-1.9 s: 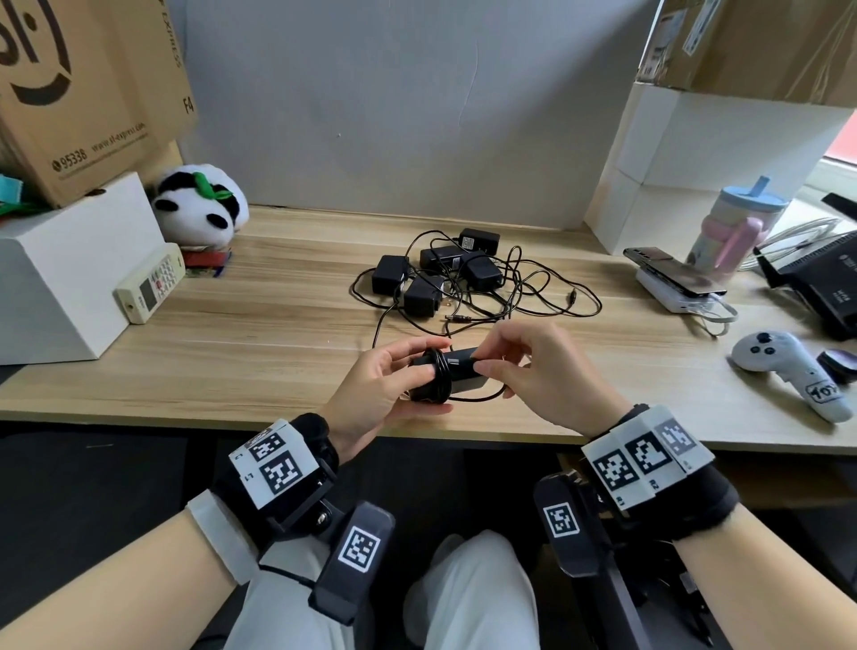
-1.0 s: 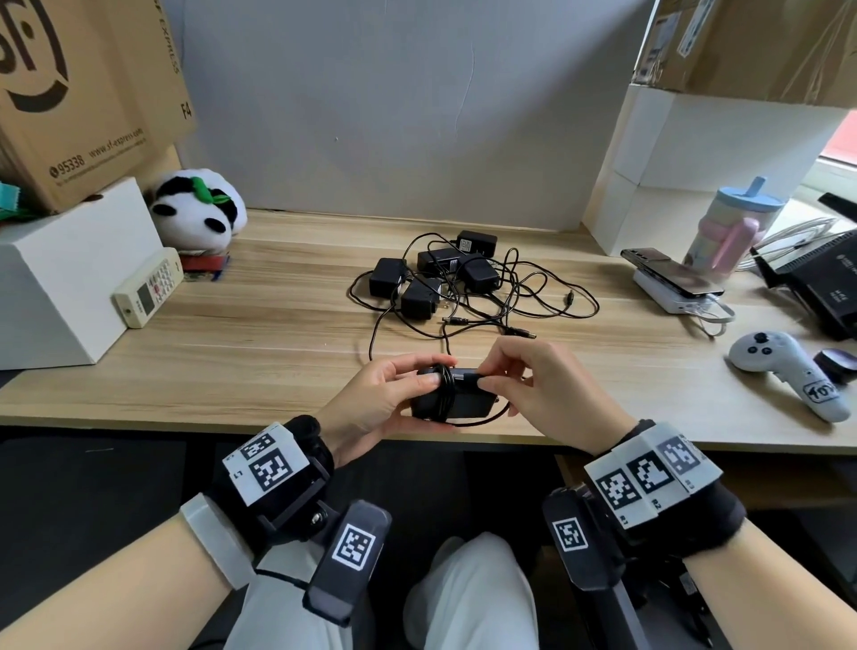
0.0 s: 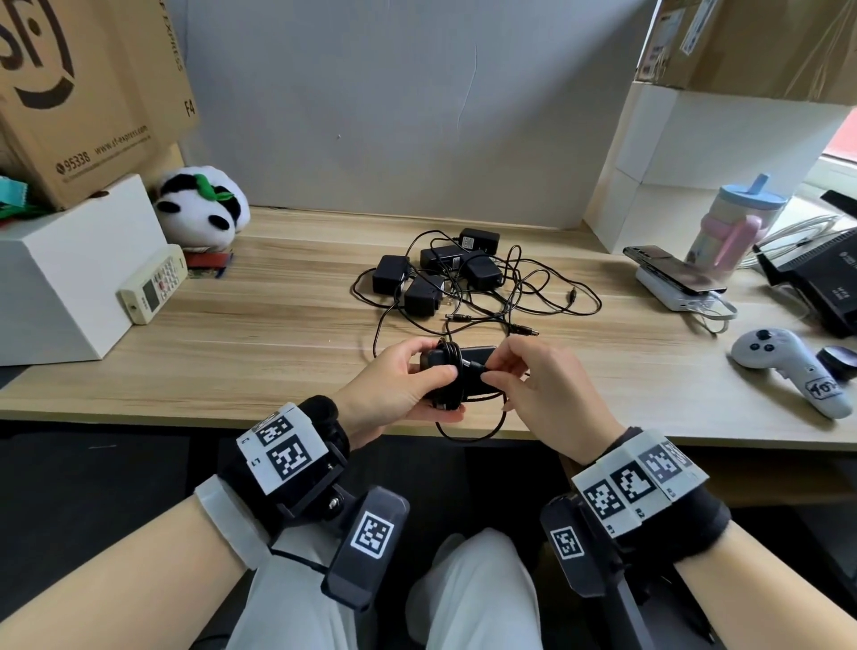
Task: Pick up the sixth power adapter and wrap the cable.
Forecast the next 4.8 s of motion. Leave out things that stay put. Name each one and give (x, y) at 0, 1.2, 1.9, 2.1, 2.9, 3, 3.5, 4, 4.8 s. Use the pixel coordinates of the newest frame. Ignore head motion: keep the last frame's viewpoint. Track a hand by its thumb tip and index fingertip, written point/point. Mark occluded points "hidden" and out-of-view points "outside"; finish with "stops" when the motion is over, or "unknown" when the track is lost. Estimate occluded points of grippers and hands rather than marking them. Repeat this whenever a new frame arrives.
black power adapter with cable: (457, 375) (460, 371) (455, 382) (454, 380) (455, 382) (454, 386) (454, 384) (448, 387) (476, 403)
left hand: (455, 373)/(453, 353) (470, 365)/(471, 351) (462, 378)/(472, 360) (460, 372)/(473, 363) (461, 362)/(471, 364) (464, 368)/(473, 366) (468, 380)/(472, 356) (460, 393)/(470, 363) (476, 402)/(475, 369)
right hand: (484, 373)/(487, 371) (483, 372)/(486, 362) (475, 373)/(472, 363) (475, 376)/(471, 362) (472, 373)/(467, 363) (471, 381)/(468, 371) (472, 380)/(483, 367) (469, 377)/(470, 365) (487, 329)/(489, 337)

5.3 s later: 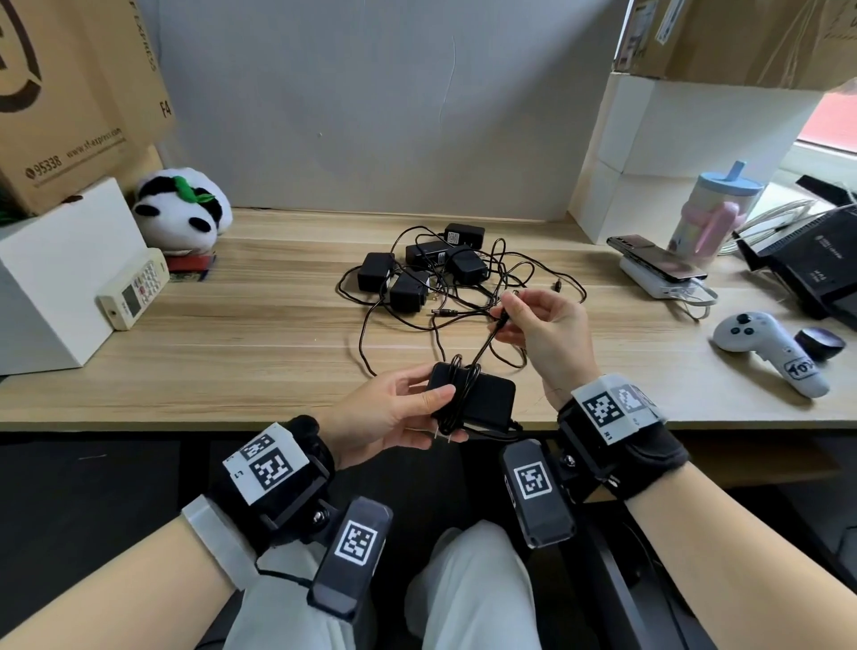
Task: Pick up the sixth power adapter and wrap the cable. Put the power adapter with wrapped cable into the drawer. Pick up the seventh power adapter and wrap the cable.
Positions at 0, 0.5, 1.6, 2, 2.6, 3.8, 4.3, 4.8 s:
black power adapter with cable: (473, 398) (498, 384) (740, 600) (761, 589) (734, 556) hidden hidden hidden
left hand: (457, 391)/(471, 381) (477, 376)/(482, 365) (679, 551)/(679, 580) (608, 541)/(586, 540) (597, 544)/(587, 531) (451, 321)/(464, 321) (368, 285)/(385, 281) (400, 289)/(382, 287)
right hand: (506, 294)/(500, 297) (509, 337)/(497, 360) (753, 582)/(735, 581) (773, 580)/(778, 593) (758, 558)/(751, 569) (554, 335)/(539, 333) (444, 288)/(433, 288) (411, 292)/(424, 301)

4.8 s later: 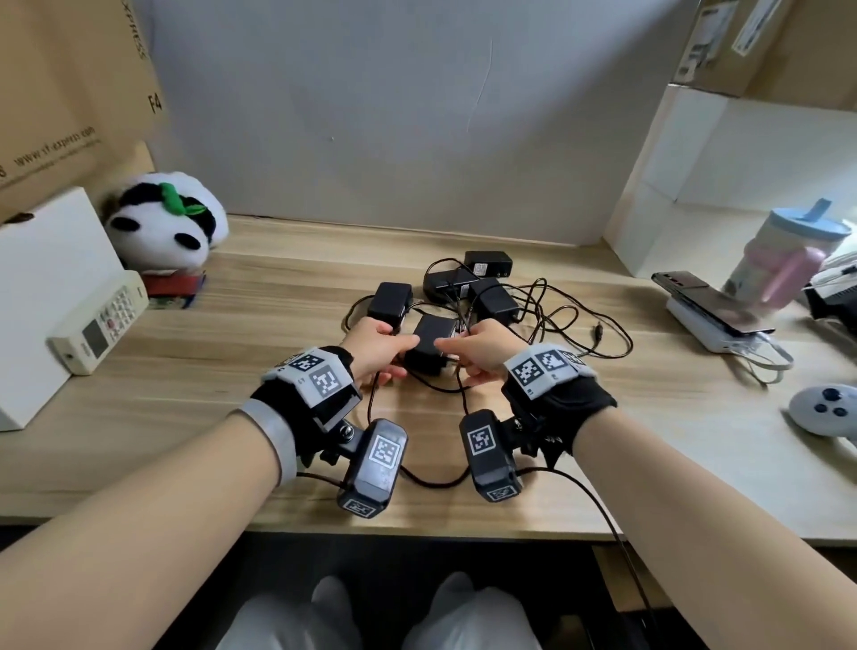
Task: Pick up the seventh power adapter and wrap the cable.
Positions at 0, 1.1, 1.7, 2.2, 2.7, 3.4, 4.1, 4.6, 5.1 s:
black power adapter with cable: (430, 343) (623, 267) (719, 286) (536, 333) (521, 338) (485, 280) (331, 266) (431, 274) (489, 368)
left hand: (419, 337)/(396, 328) (524, 327)/(488, 240) (593, 318)/(575, 237) (554, 245)/(584, 253) (503, 268)/(536, 236) (487, 236)/(507, 279) (336, 257)/(341, 265) (427, 246)/(451, 267) (495, 387)/(478, 360)
right hand: (432, 341)/(446, 352) (641, 203)/(601, 253) (732, 225)/(714, 281) (598, 336)/(600, 320) (544, 261)/(524, 289) (574, 253)/(528, 265) (650, 337)/(637, 299) (495, 363)/(498, 394) (543, 311)/(548, 337)

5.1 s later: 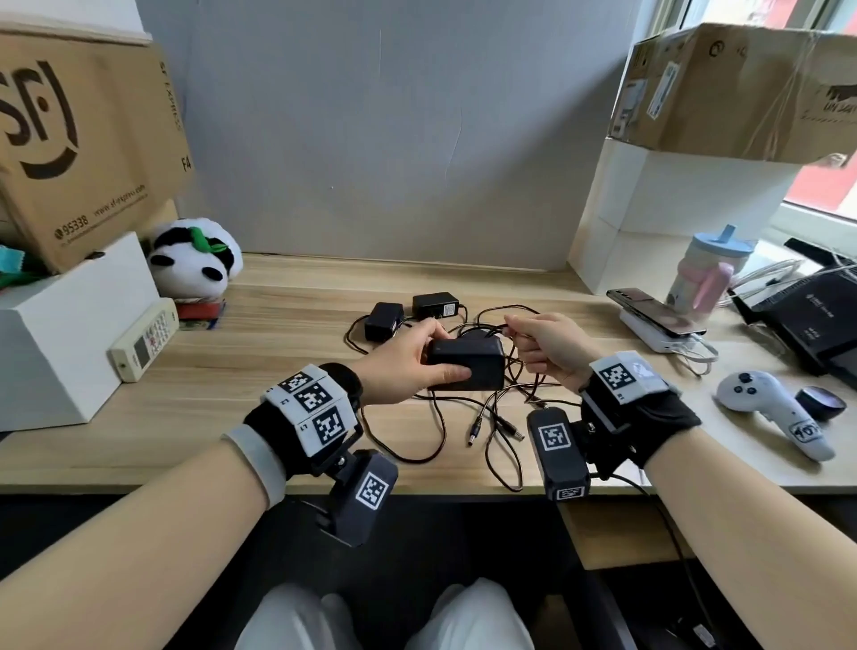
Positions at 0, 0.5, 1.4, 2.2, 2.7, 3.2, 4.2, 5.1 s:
black power adapter with cable: (466, 363) (447, 336) (466, 349) (455, 329) (456, 326) (464, 369) (451, 326) (424, 324)
left hand: (466, 368)/(454, 350) (452, 327)/(436, 328) (466, 326)/(465, 332) (448, 310)/(442, 327) (443, 307)/(458, 326) (473, 354)/(461, 340) (437, 309)/(450, 327) (430, 304)/(423, 309)
right hand: (503, 313)/(506, 332) (489, 329)/(487, 353) (508, 325)/(515, 352) (482, 358)/(480, 392) (481, 356)/(479, 388) (489, 312)/(497, 339) (484, 351)/(485, 378) (525, 229)/(512, 262)

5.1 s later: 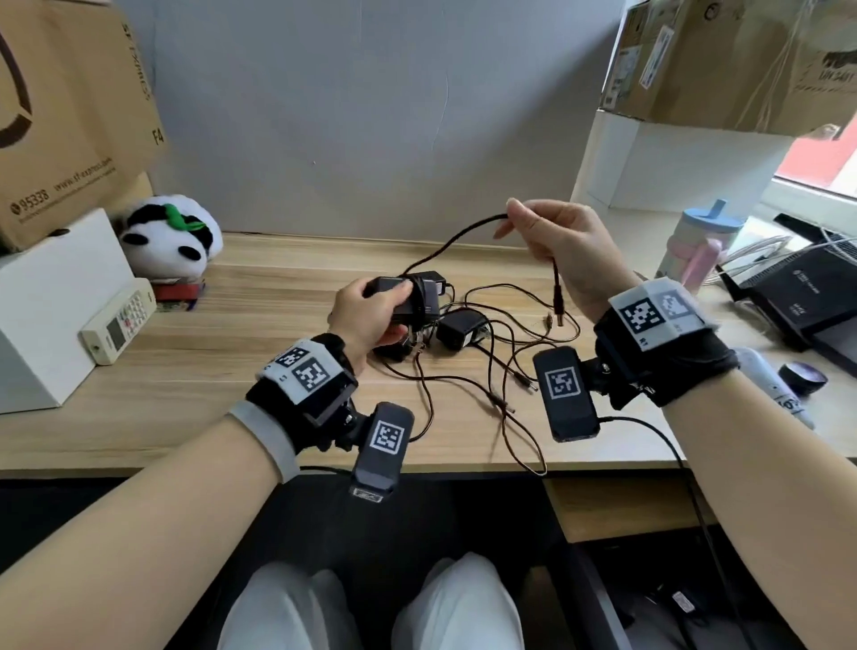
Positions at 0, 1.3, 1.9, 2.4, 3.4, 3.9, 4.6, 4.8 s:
black power adapter with cable: (404, 302) (450, 357) (437, 345) (442, 357) (431, 383) stops
left hand: (412, 281)/(405, 286) (463, 352)/(461, 322) (439, 348)/(456, 335) (430, 326)/(444, 339) (429, 376)/(434, 367) (428, 373)/(436, 370) (433, 378)/(434, 376) (435, 383)/(442, 372)
right hand: (506, 200)/(493, 234) (468, 297)/(467, 327) (453, 335)/(458, 339) (464, 333)/(459, 340) (456, 366)/(439, 362) (454, 369)/(439, 367) (459, 370)/(447, 373) (463, 375)/(448, 376)

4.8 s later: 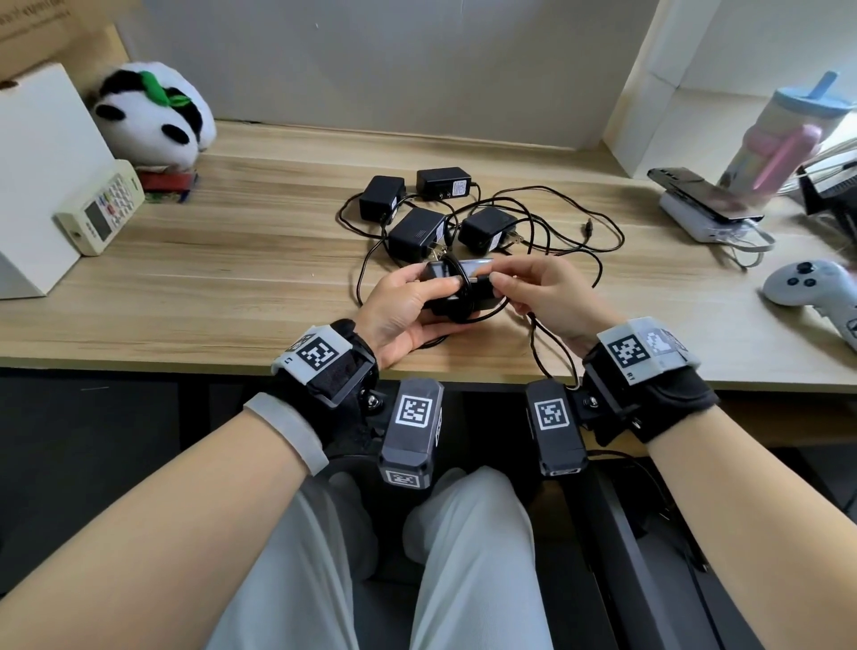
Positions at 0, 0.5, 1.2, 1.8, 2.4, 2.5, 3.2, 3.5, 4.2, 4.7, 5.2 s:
black power adapter with cable: (459, 288) (453, 288) (443, 288) (446, 290) (456, 281) (464, 272) (478, 279) (487, 279) (498, 297) (519, 316) (560, 354)
left hand: (459, 285)/(467, 274) (452, 281)/(461, 274) (447, 267)/(453, 265) (442, 260)/(454, 268) (462, 289)/(470, 252) (463, 274)/(482, 244) (487, 271)/(478, 239) (481, 261)/(462, 255) (482, 281)/(477, 257) (493, 303)/(488, 294) (538, 316)/(547, 311)
right hand: (491, 276)/(475, 276) (475, 278)/(459, 274) (456, 270)/(464, 272) (455, 265)/(451, 265) (470, 268)/(470, 262) (481, 259)/(479, 253) (491, 251)/(489, 235) (496, 251)/(502, 243) (506, 252)/(518, 242) (529, 264)/(537, 257) (571, 304)/(558, 283)

